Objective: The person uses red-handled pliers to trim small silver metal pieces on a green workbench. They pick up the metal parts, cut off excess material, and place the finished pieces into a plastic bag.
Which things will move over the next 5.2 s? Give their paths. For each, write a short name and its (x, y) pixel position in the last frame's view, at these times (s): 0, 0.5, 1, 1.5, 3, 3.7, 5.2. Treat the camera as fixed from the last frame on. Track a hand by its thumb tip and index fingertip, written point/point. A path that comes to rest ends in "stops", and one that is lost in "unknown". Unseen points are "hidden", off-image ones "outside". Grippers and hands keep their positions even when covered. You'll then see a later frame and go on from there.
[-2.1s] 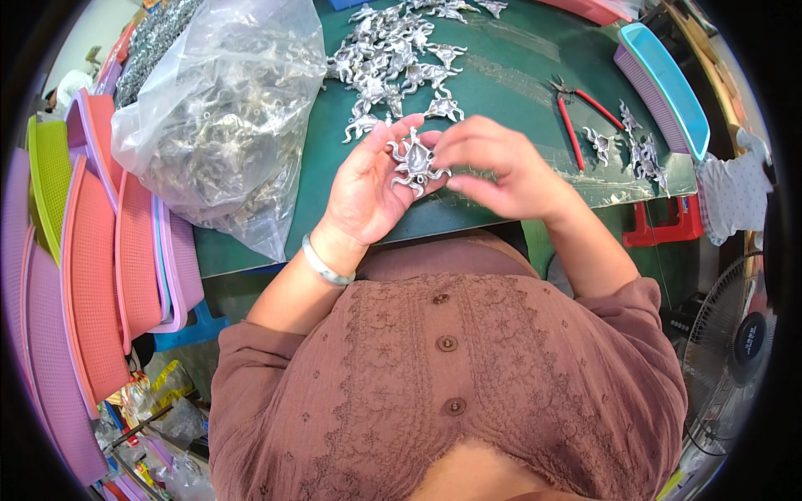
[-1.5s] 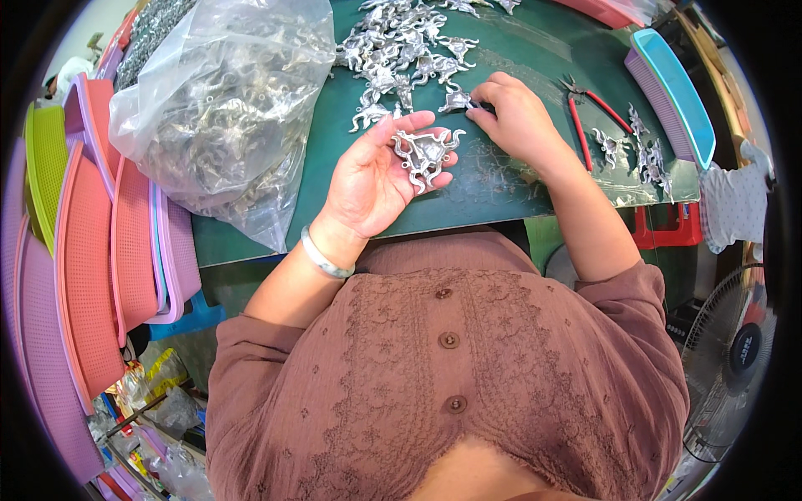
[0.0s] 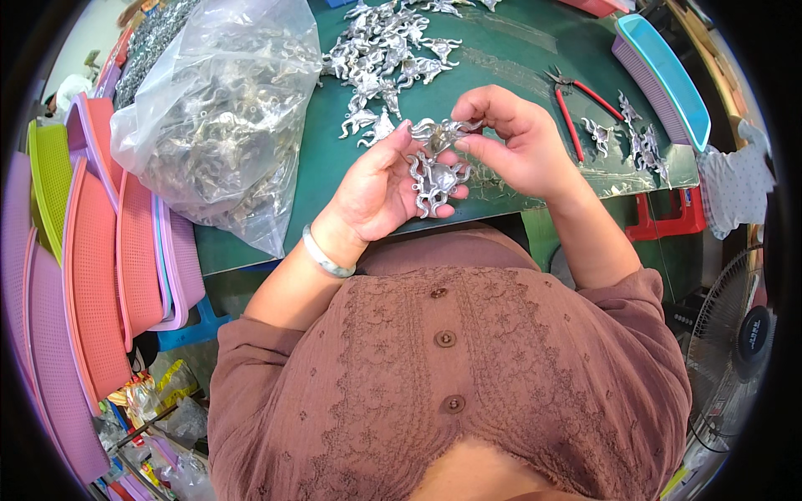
bunch of silver bull-head pendants: (435, 182) (299, 88) hidden hidden hidden hidden hidden
silver bull-head pendant: (440, 134) (307, 65) hidden hidden hidden hidden hidden
silver bull-head pendant: (430, 70) (430, 70) (430, 70) (414, 74) (400, 140) (393, 154) (410, 160)
silver bull-head pendant: hidden hidden hidden hidden (441, 79) (438, 82) (422, 122)
left hand: (402, 123)/(448, 146) (261, 56)/(283, 51) (161, 38)/(158, 53) (339, 102)/(330, 94) (340, 102)/(410, 99) (375, 120)/(408, 115) (383, 118)/(426, 110)
right hand: (463, 139)/(458, 118) (455, 108)/(446, 87) (438, 74)/(430, 53) (436, 75)/(429, 69) (468, 101)/(458, 83) (462, 83)/(457, 68) (450, 150)/(444, 139)

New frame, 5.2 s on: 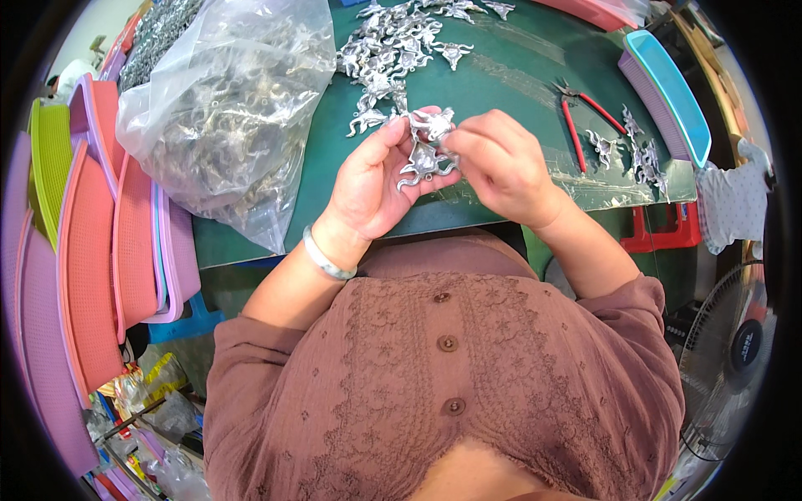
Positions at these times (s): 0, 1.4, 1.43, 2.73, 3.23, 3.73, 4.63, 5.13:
silver bull-head pendant: (424, 163) (404, 166) (405, 166) (419, 172) (410, 178) hidden hidden hidden
silver bull-head pendant: (434, 125) (415, 145) (416, 145) (426, 155) (420, 155) hidden hidden hidden
silver bull-head pendant: (452, 53) (457, 95) (455, 98) (436, 133) (410, 135) (381, 162) (122, 20) hidden
clear plastic bag of metal pieces: (231, 119) (231, 119) (231, 119) (231, 119) (231, 119) (231, 119) (231, 119) (240, 101)
left hand: (395, 119)/(438, 114) (394, 129)/(416, 114) (396, 130)/(417, 116) (407, 121)/(438, 128) (366, 117)/(425, 128) (383, 165)/(394, 155) (134, 3)/outside (184, 28)/(169, 10)
right hand: (460, 156)/(455, 144) (461, 127)/(458, 62) (460, 131)/(457, 64) (451, 167)/(439, 103) (451, 108)/(444, 77) (398, 101)/(401, 73) (465, 85)/(450, 70) (469, 85)/(451, 63)

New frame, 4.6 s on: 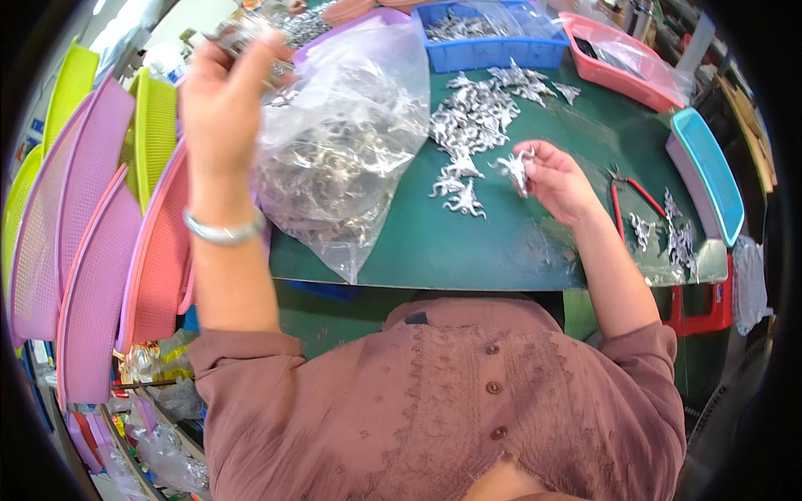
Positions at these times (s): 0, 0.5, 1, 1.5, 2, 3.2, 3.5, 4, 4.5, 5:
silver bull-head pendant: (516, 169) (518, 168) (507, 92) hidden hidden hidden hidden hidden hidden hidden
pile of silver metal pendants: (474, 118) (474, 118) (474, 118) (474, 118) (467, 128) (523, 171) (513, 174) stops
clear plastic bag of metal pieces: (338, 150) (339, 149) (330, 148) (330, 148) (330, 148) (330, 148) (330, 144) (301, 133) (303, 126) (328, 152)
silver bull-head pendant: hidden hidden hidden hidden hidden hidden hidden (412, 124) (421, 138) (462, 133)
left hand: (268, 36)/(267, 31) (301, 71)/(284, 47) (353, 125)/(336, 92) (445, 232)/(443, 200) (474, 180)/(445, 132) (494, 200)/(494, 168) (465, 159)/(445, 134) (418, 133)/(390, 105) (400, 106)/(372, 92) (449, 149)/(441, 128)
right hand: (527, 166)/(517, 151) (530, 168)/(518, 147) (507, 95)/(499, 82) (502, 110)/(491, 95) (442, 114)/(447, 93) (514, 153)/(505, 129) (509, 155)/(506, 122) (462, 146)/(454, 125) (424, 144)/(408, 132) (474, 140)/(461, 113)

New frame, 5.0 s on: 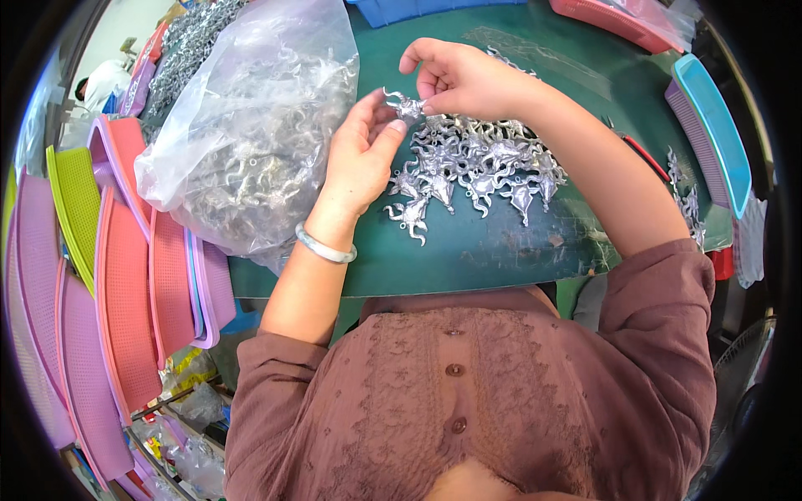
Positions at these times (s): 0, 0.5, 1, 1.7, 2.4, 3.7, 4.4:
silver bull-head pendant: (406, 108) (464, 106) hidden hidden hidden hidden hidden
silver bull-head pendant: hidden hidden hidden hidden (445, 157) (461, 190) (455, 208)
left hand: (397, 124)/(387, 96) (414, 136)/(416, 117) (402, 179)/(401, 160) (406, 170)/(398, 141) (411, 152)/(428, 156) (422, 186)/(448, 177) (406, 196)/(435, 172)
right hand: (430, 108)/(409, 75) (479, 103)/(476, 101) (447, 42)/(441, 29) (457, 132)/(413, 84) (484, 161)/(478, 131) (496, 185)/(483, 180) (490, 224)/(477, 204)

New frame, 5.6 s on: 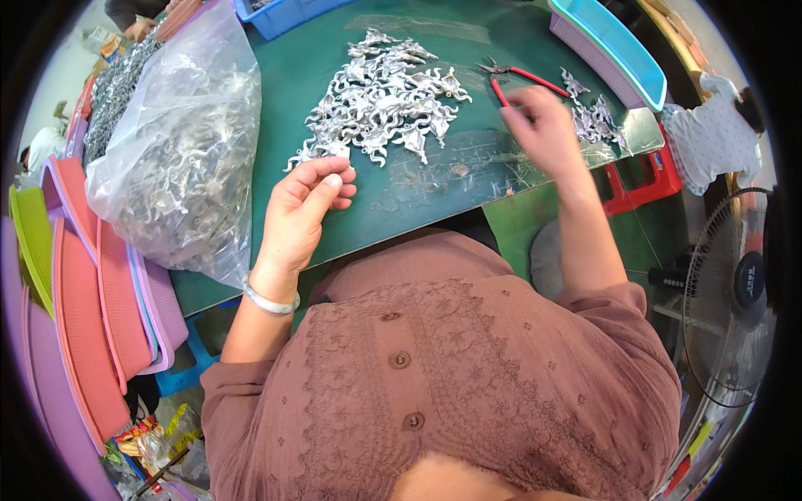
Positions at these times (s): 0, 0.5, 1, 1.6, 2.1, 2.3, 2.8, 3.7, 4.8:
silver bull-head pendant: (439, 119) (439, 119) (391, 132) (386, 144) (384, 150) (384, 152) (380, 166) (367, 174) (366, 200)
left hand: (333, 177)/(346, 162) (353, 177)/(366, 164) (353, 136)/(368, 137) (380, 171)/(375, 146) (375, 176)/(368, 148) (375, 178)/(370, 151) (378, 198)/(392, 167) (325, 146)/(402, 168) (366, 180)/(386, 168)
right hand: (507, 112)/(509, 100) (449, 104)/(450, 99) (413, 141)/(411, 122) (405, 154)/(396, 112) (406, 161)/(391, 118) (405, 163)/(390, 118) (389, 179)/(374, 137) (396, 149)/(382, 144) (447, 127)/(443, 132)

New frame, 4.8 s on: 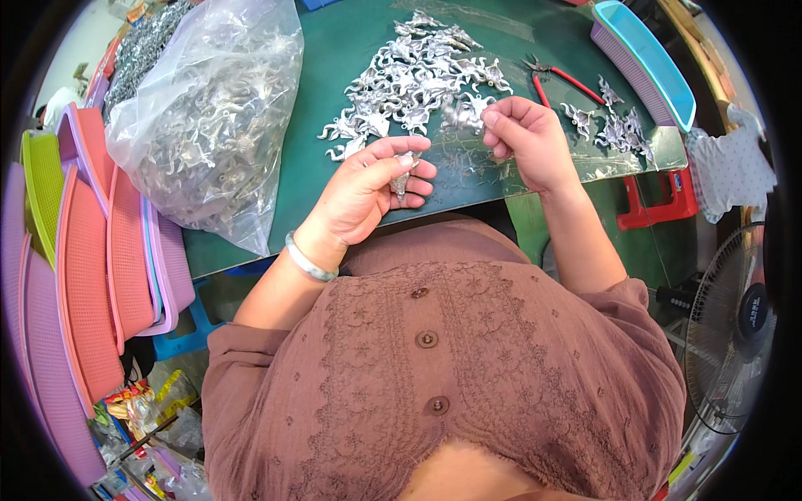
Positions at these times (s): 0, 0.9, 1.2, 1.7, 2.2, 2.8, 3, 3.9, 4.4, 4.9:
silver bull-head pendant: (401, 175) (385, 164) (383, 164) (392, 164) (401, 152) (396, 165) (398, 168) (417, 166) (404, 166) (400, 167)
silver bull-head pendant: (467, 114) (417, 122) (417, 123) (421, 123) (396, 134) (395, 153) (398, 154) (425, 159) (409, 156) (401, 154)
silver bull-head pendant: hidden (478, 107) (478, 107) (478, 107) (478, 107) (478, 107) (478, 110) (460, 122) (414, 132) (390, 129)
left hand: (405, 155)/(424, 146) (391, 124)/(402, 130) (390, 127)/(402, 130) (394, 129)/(410, 123) (358, 111)/(411, 102) (387, 143)/(405, 117) (394, 149)/(407, 123) (412, 131)/(431, 121) (391, 132)/(405, 117) (397, 135)/(398, 116)
right hand: (488, 115)/(484, 119) (447, 144)/(434, 140) (447, 141)/(431, 140) (444, 142)/(433, 131) (426, 162)/(425, 143) (501, 118)/(499, 93) (498, 116)/(497, 97) (483, 122)/(480, 103) (462, 137)/(449, 116) (444, 168)/(427, 148)

